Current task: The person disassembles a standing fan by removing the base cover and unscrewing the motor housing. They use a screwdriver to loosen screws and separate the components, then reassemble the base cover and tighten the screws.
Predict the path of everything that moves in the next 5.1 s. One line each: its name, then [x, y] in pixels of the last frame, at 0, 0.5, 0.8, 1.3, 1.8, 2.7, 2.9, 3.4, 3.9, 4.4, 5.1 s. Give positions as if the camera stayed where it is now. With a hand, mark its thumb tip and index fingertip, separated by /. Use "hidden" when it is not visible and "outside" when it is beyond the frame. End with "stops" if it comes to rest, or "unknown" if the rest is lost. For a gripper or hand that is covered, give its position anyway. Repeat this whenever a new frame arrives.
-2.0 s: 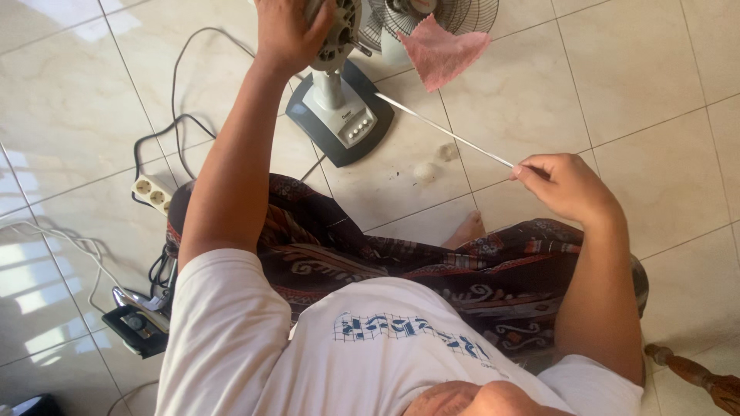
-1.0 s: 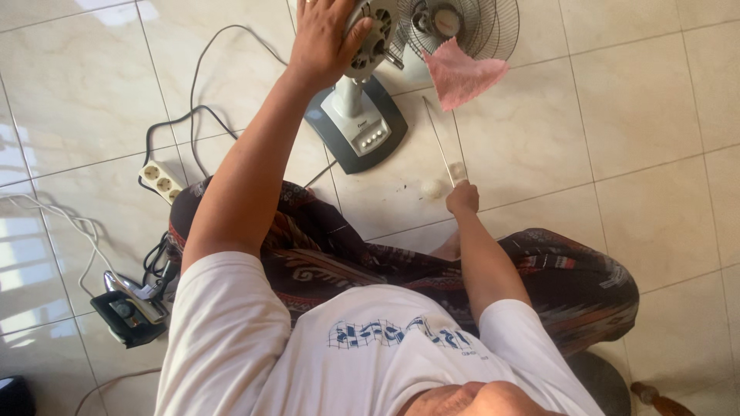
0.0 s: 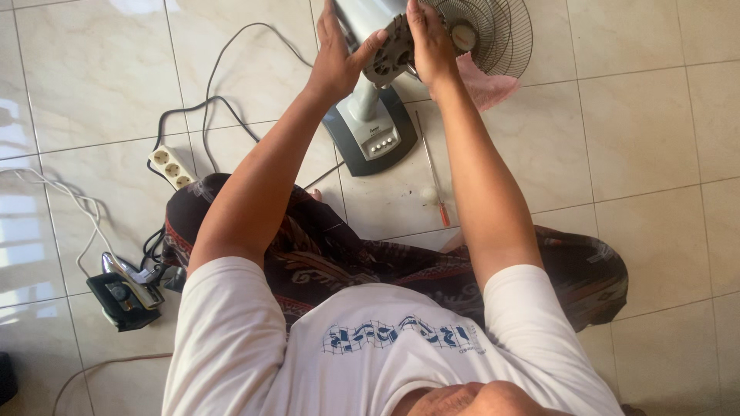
light grey fan body with motor: [367, 86] [364, 94] [364, 94] [364, 94] [364, 94] [371, 107] [373, 111] [375, 116] [393, 136] [389, 169] [392, 181]
dark grey fan base cover: [370, 132] [370, 132] [370, 132] [370, 132] [370, 132] [368, 147] [371, 148] [370, 152] [364, 152] [365, 138] [384, 41]
left hand: [381, 38]/outside [343, 118]/[326, 113] [351, 157]/[329, 153] [330, 98]/[332, 103] [317, 66]/[325, 72] [360, 142]/[320, 130] [351, 127]/[329, 141] [350, 129]/[325, 144] [355, 132]/[323, 140] [353, 120]/[323, 133] [369, 56]/[322, 45]
right hand: [418, 9]/[409, 6] [427, 98]/[417, 99] [409, 134]/[413, 132] [442, 63]/[425, 59] [432, 35]/[402, 49] [388, 122]/[396, 115] [384, 119]/[396, 111] [384, 100]/[400, 97] [386, 114]/[405, 113] [381, 129]/[412, 129] [406, 66]/[456, 46]

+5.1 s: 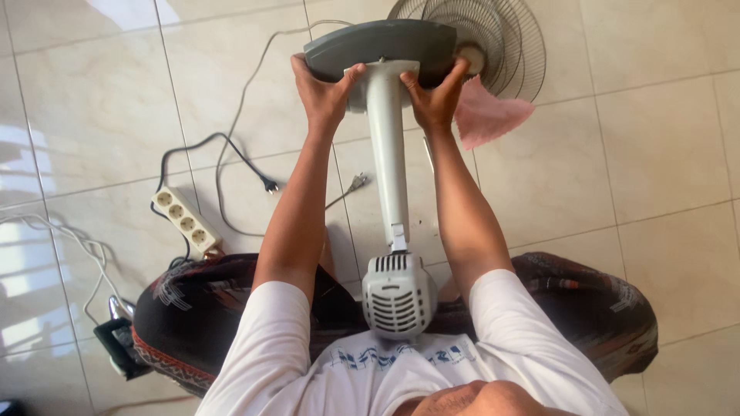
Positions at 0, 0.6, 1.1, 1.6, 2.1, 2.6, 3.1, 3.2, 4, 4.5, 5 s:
light grey fan body with motor: [391, 185] [399, 92] [396, 71] [381, 104] [384, 109] [383, 110] [382, 120] [386, 120] [407, 156] stops
dark grey fan base cover: [379, 52] [423, 10] [398, 3] [385, 58] [386, 74] [381, 93] [382, 107] [387, 113] [410, 154] stops
left hand: [365, 66]/[321, 58] [373, 80]/[311, 78] [376, 102]/[320, 96] [341, 128]/[317, 118] [338, 148]/[317, 125] [339, 112]/[302, 88] [315, 143]/[305, 112] [320, 151]/[310, 118] [363, 182]/[336, 128] [362, 170]/[340, 137] [366, 176]/[345, 152]
right hand: [401, 75]/[448, 56] [462, 49]/[535, 41] [444, 62]/[490, 58] [422, 107]/[453, 112] [424, 122]/[451, 132] [427, 144]/[446, 154] [420, 157]/[442, 116] [430, 122]/[462, 82] [438, 154]/[475, 116] [427, 185]/[474, 121] [424, 181]/[454, 134]

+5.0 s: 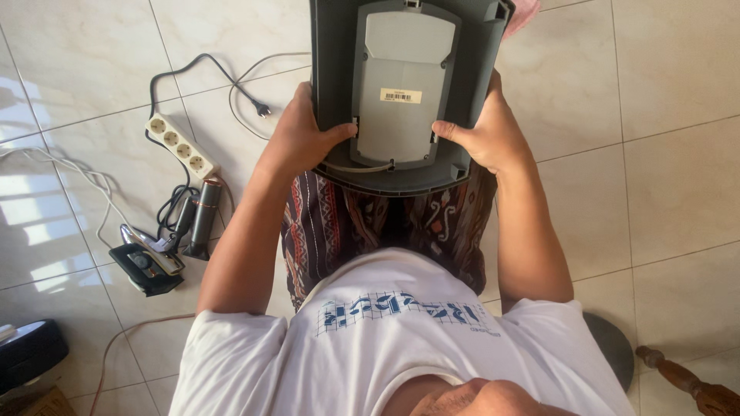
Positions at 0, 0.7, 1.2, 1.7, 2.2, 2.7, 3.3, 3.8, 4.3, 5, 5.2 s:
dark grey fan base cover: [404, 90] [403, 95] [407, 93] [415, 80] [410, 88] [411, 92] [412, 92] [411, 87] [413, 88] [410, 51] [397, 36]
left hand: [355, 127]/[328, 96] [358, 136]/[326, 104] [363, 135]/[324, 98] [366, 67]/[324, 25] [336, 66]/[320, 38] [335, 65]/[317, 37] [336, 68]/[321, 45] [333, 66]/[323, 53] [334, 66]/[323, 61] [309, 31]/[309, 31] [289, 16]/[303, 0]
right hand: [429, 128]/[469, 60] [431, 134]/[469, 72] [436, 127]/[476, 65] [436, 80]/[526, 4] [439, 80]/[523, 8] [445, 78]/[524, 11] [447, 76]/[527, 5] [444, 74]/outside [445, 72]/outside outside outside

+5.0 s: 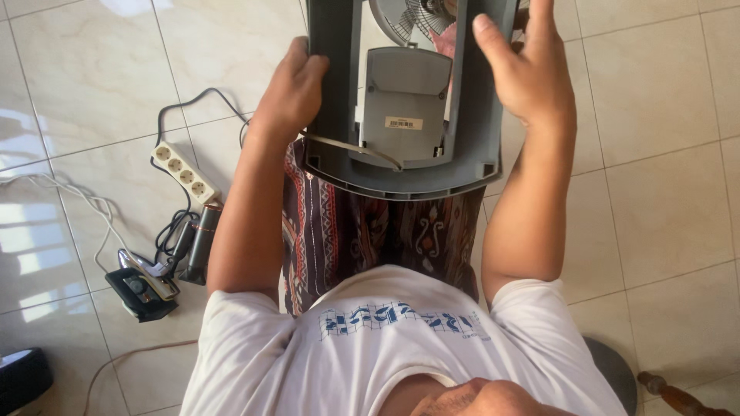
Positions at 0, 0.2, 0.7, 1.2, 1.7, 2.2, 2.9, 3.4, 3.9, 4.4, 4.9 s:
light grey fan body with motor: [405, 113] [405, 113] [405, 113] [405, 113] [405, 113] [405, 111] [402, 84] [408, 88] [400, 88] [401, 86] [404, 83]
dark grey fan base cover: [407, 81] [392, 72] [352, 73] [316, 96] [269, 104] [221, 80] [205, 78] [209, 93] [258, 99] [262, 87] [252, 90]
left hand: [319, 62]/[318, 62] [301, 49]/[314, 37] [288, 45]/[302, 45] [273, 58]/[252, 34] [344, 122]/[319, 117] [250, 77]/[242, 77] [248, 71]/[235, 80] [228, 94]/[219, 96] [265, 113]/[262, 122] [269, 115]/[242, 89] [261, 69]/[232, 66]
right hand: [484, 32]/outside [527, 25]/outside [361, 163]/[356, 122] [369, 124]/[358, 90] [344, 113]/[339, 63] [373, 164]/[418, 102] [365, 99]/[424, 56] [396, 61]/[451, 21] [391, 55]/[443, 15] [399, 58]/[442, 11] [389, 50]/[448, 16]

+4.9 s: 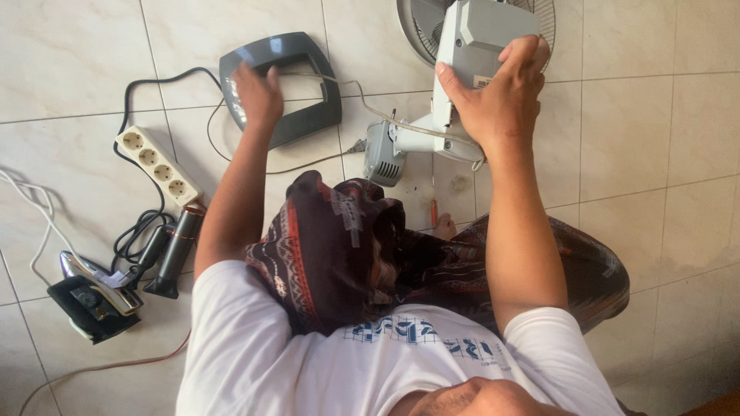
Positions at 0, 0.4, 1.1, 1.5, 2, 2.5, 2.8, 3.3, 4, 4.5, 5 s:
long screwdriver with orange handle: [434, 188] [434, 188] [434, 188] [434, 188] [434, 188] [443, 156] [442, 156] [450, 139] [529, 113] [483, 95] [470, 87]
light grey fan body with motor: [451, 106] [436, 110] [402, 104] [404, 93] [377, 77] [381, 74] [377, 68] [377, 64] [381, 83] [390, 99] [387, 72]
left hand: [275, 67]/[242, 58] [441, 68]/[401, 75] [371, 75]/[367, 92] [398, 96]/[366, 63] [381, 87]/[345, 58] [382, 83]/[347, 57] [380, 77]/[345, 51] [382, 73]/[344, 49] [389, 94]/[346, 63] [394, 115]/[346, 76] [395, 91]/[352, 47]
right hand: [442, 73]/[506, 54] [451, 88]/[504, 66] [404, 94]/[425, 53] [404, 89]/[427, 42] [426, 159]/[431, 166] [415, 189]/[425, 191] [417, 201]/[424, 194] [428, 171]/[429, 167] [435, 112]/[429, 100] [415, 123]/[413, 102] [413, 100]/[410, 73]

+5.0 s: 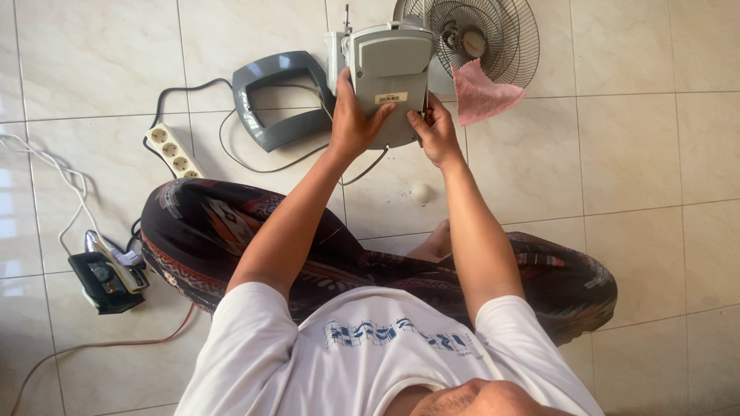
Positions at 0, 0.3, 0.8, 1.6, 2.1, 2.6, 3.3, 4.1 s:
long screwdriver with orange handle: [425, 83] [437, 79] [511, 61] [519, 35] [522, 63] [511, 58] [466, 89] [445, 133]
light grey fan body with motor: [386, 87] [394, 76] [393, 67] [403, 82] [407, 93] [406, 78] [407, 64] [402, 63]
left hand: [393, 104]/[354, 65] [395, 75]/[369, 56] [393, 56]/[374, 37] [426, 86]/[413, 51] [411, 119]/[382, 95] [400, 116]/[381, 92] [405, 92]/[383, 54] [405, 89]/[377, 63]
right hand: [410, 112]/[410, 89] [414, 104]/[415, 82] [500, 136]/[489, 138] [440, 101]/[473, 98] [446, 111]/[473, 115] [445, 94]/[469, 100] [484, 179]/[478, 169] [492, 193]/[489, 183]

